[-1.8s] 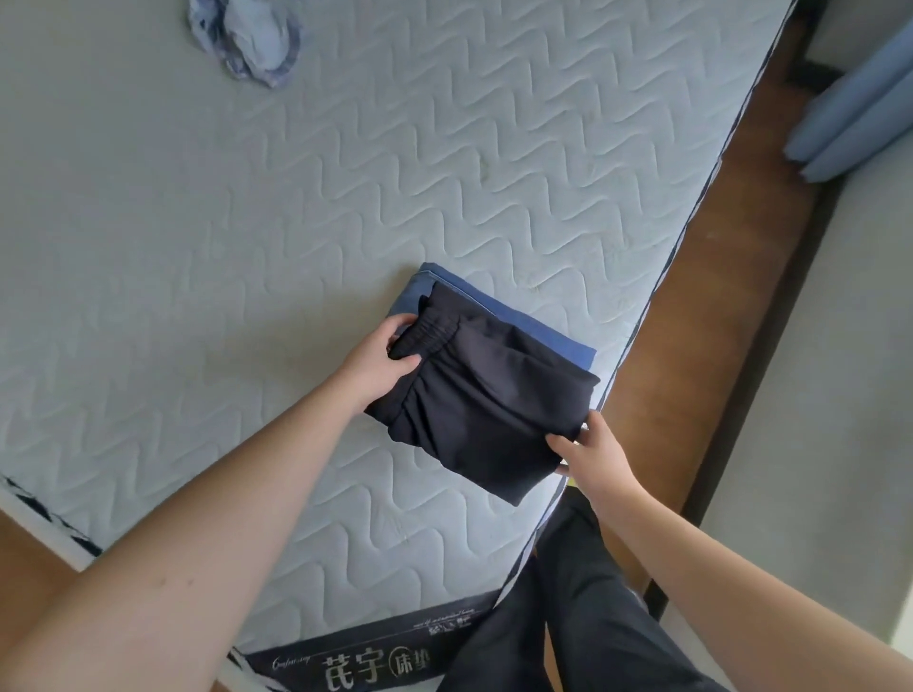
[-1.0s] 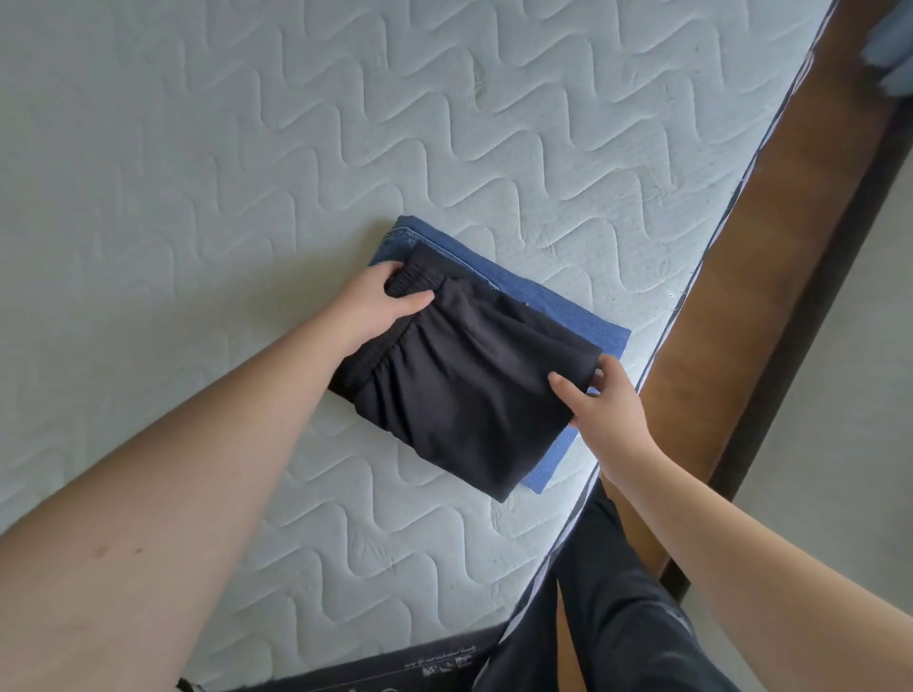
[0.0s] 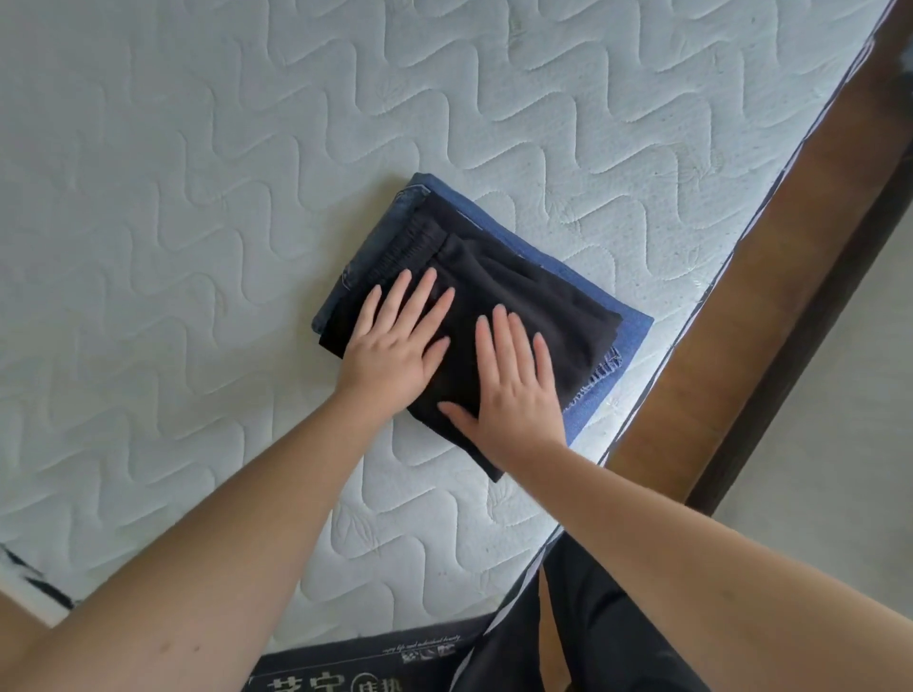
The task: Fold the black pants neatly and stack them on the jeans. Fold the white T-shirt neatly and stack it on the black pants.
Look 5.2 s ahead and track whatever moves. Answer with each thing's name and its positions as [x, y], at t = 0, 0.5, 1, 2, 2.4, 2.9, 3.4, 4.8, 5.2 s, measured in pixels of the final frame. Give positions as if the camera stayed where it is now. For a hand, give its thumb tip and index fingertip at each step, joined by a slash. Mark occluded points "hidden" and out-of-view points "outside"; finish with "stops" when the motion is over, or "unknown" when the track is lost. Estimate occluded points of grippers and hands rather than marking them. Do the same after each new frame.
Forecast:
folded black pants: [464, 328] [483, 334] stops
left hand: [443, 339]/[443, 290] [454, 346]/[452, 296] [396, 495]/[380, 431] unknown
right hand: [446, 398]/[491, 318] [492, 390]/[544, 322] [544, 521]/[554, 424] unknown

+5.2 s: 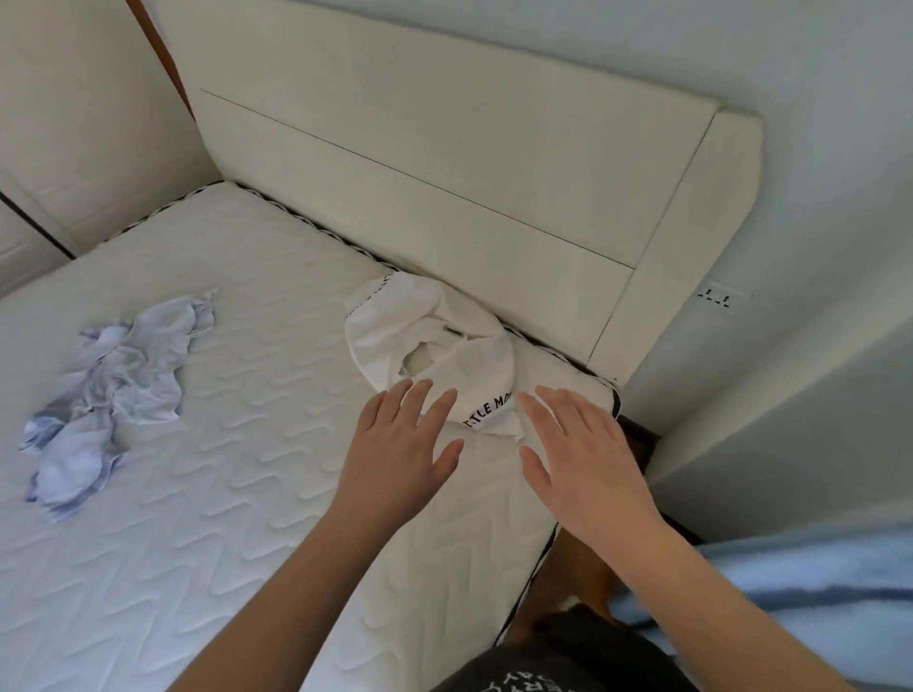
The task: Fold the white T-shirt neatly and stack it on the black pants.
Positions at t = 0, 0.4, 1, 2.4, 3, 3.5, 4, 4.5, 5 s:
white T-shirt with black lettering: [432, 352] [432, 352] [432, 352] [429, 343] [415, 366] [338, 478] [257, 472] [276, 462] [292, 446]
left hand: [451, 446]/[441, 397] [457, 373]/[445, 347] [424, 384]/[423, 365] [437, 410]/[437, 406] [393, 438]/[391, 435] [255, 407]/[246, 396] [235, 496]/[235, 493] [153, 365]/[148, 360] [271, 431]/[208, 408]
right hand: [525, 447]/[525, 395] [511, 343]/[500, 313] [463, 355]/[446, 338] [469, 377]/[470, 372] [451, 406]/[447, 406] [296, 376]/[300, 397] [82, 353]/[93, 375] [318, 530]/[279, 457] [258, 361]/[261, 374]

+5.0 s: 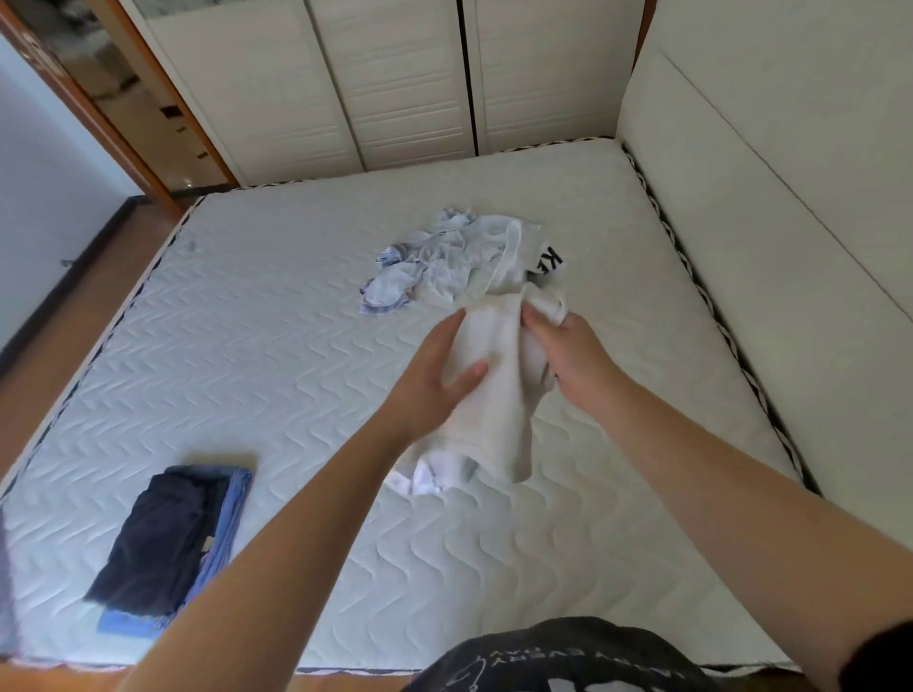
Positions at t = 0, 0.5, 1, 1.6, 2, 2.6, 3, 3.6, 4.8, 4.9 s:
white T-shirt with black lettering: [492, 382] [503, 425] [490, 424] [488, 440] [453, 434] [404, 541] [396, 566] [396, 569] [396, 575] [404, 562]
left hand: [486, 362]/[464, 314] [490, 457]/[478, 377] [435, 354]/[445, 315] [420, 380]/[428, 360] [355, 362]/[355, 335] [251, 483]/[268, 467] [270, 497]/[288, 507] [278, 517]/[303, 521] [284, 523]/[290, 523] [283, 517]/[300, 506]
right hand: [517, 305]/[512, 315] [499, 326]/[493, 333] [515, 387]/[497, 380] [524, 523]/[565, 483] [514, 514]/[525, 516] [570, 532]/[574, 527] [561, 541]/[563, 547] [501, 562]/[561, 555] [631, 565]/[629, 567] [643, 549]/[640, 549]

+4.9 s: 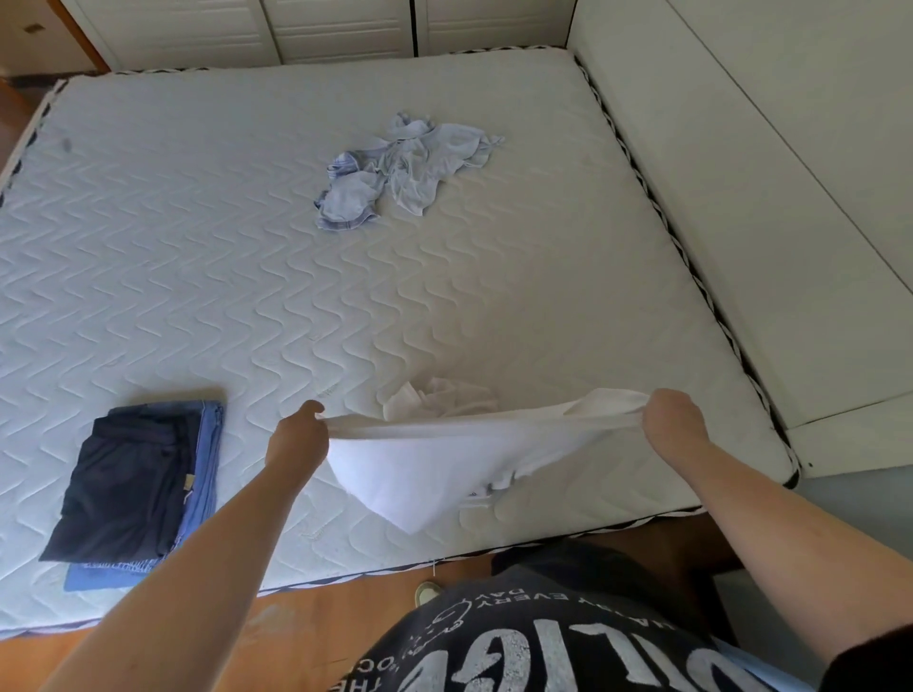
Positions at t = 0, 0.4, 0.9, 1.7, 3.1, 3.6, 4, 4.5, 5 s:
white T-shirt with black lettering: [449, 454] [467, 428] [479, 238] [483, 217] [473, 368] [470, 355] [480, 399] stops
left hand: [308, 430]/[323, 418] [343, 360]/[354, 362] [296, 56]/[294, 58] [293, 243]/[294, 246] [382, 503]/[377, 473] [333, 481]/[336, 471] [341, 565]/[344, 561] [371, 545]/[363, 555] [361, 558]/[356, 570]
right hand: [663, 414]/[657, 416] [669, 372]/[662, 375] [709, 79]/[697, 66] [687, 213]/[675, 196] [618, 473]/[627, 461] [643, 459]/[636, 450] [663, 509]/[659, 510] [630, 500]/[631, 502] [657, 530]/[658, 526]

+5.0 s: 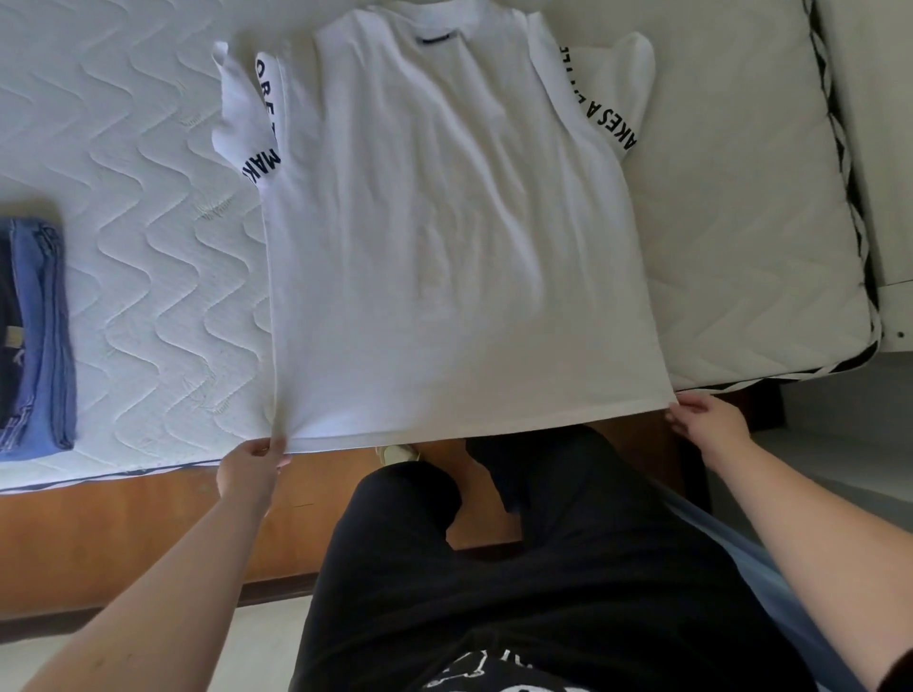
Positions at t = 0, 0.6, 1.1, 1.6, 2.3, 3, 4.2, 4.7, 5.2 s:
white T-shirt with black lettering: [454, 235] [457, 238] [457, 238] [457, 238] [457, 238] [457, 238] [446, 209] [435, 195] [422, 181]
left hand: [281, 436]/[279, 447] [342, 316]/[335, 288] [376, 197]/[371, 164] [356, 168]/[345, 131] [358, 175]/[348, 140] [296, 64]/[294, 44] [177, 171]/[175, 168] [267, 97]/[253, 91] [232, 78]/[215, 60]
right hand: [670, 411]/[672, 405] [573, 294]/[573, 276] [470, 200]/[481, 161] [424, 112]/[437, 74] [360, 62]/[366, 24] [351, 71]/[340, 41] [358, 73]/[347, 38] stops

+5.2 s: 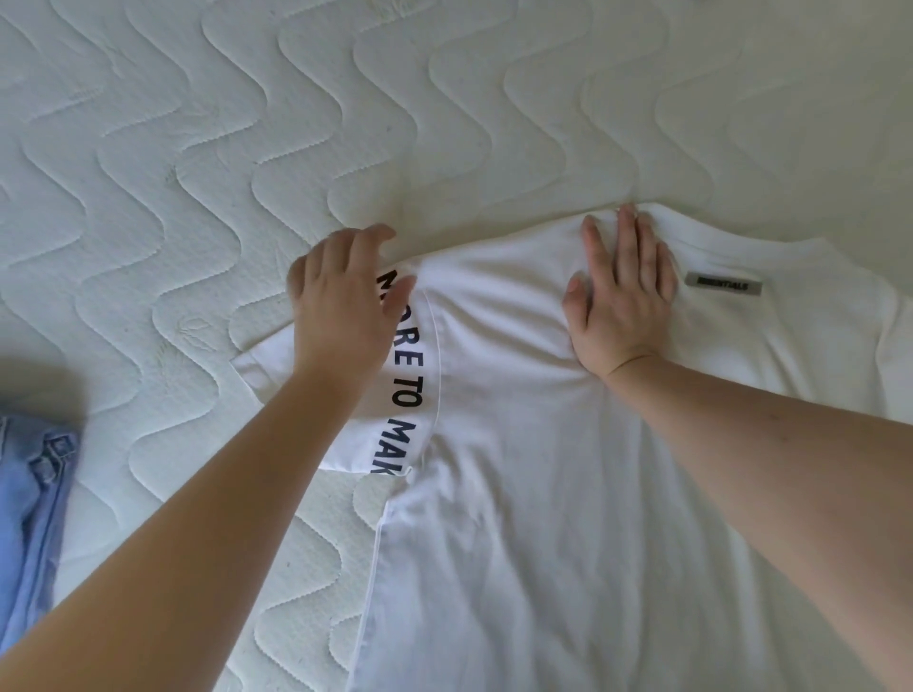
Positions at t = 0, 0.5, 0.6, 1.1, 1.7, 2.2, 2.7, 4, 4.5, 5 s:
white T-shirt with black lettering: [649, 521] [642, 517] [646, 516] [658, 547] [659, 531] [661, 557] [661, 557] [661, 557] [644, 540] [665, 548]
left hand: [406, 275]/[386, 233] [316, 437]/[272, 421] [328, 443]/[293, 432] [330, 476]/[322, 480] [355, 459]/[349, 446] [363, 498]/[364, 448] [417, 501]/[413, 487] [901, 453]/[897, 386] [858, 449]/[871, 381] [864, 456]/[891, 398]
right hand: [582, 279]/[599, 220] [577, 276]/[594, 219] [582, 269]/[602, 212] [380, 515]/[434, 443] [430, 482]/[460, 424] [426, 511]/[449, 453] [453, 537]/[445, 467] outside outside outside

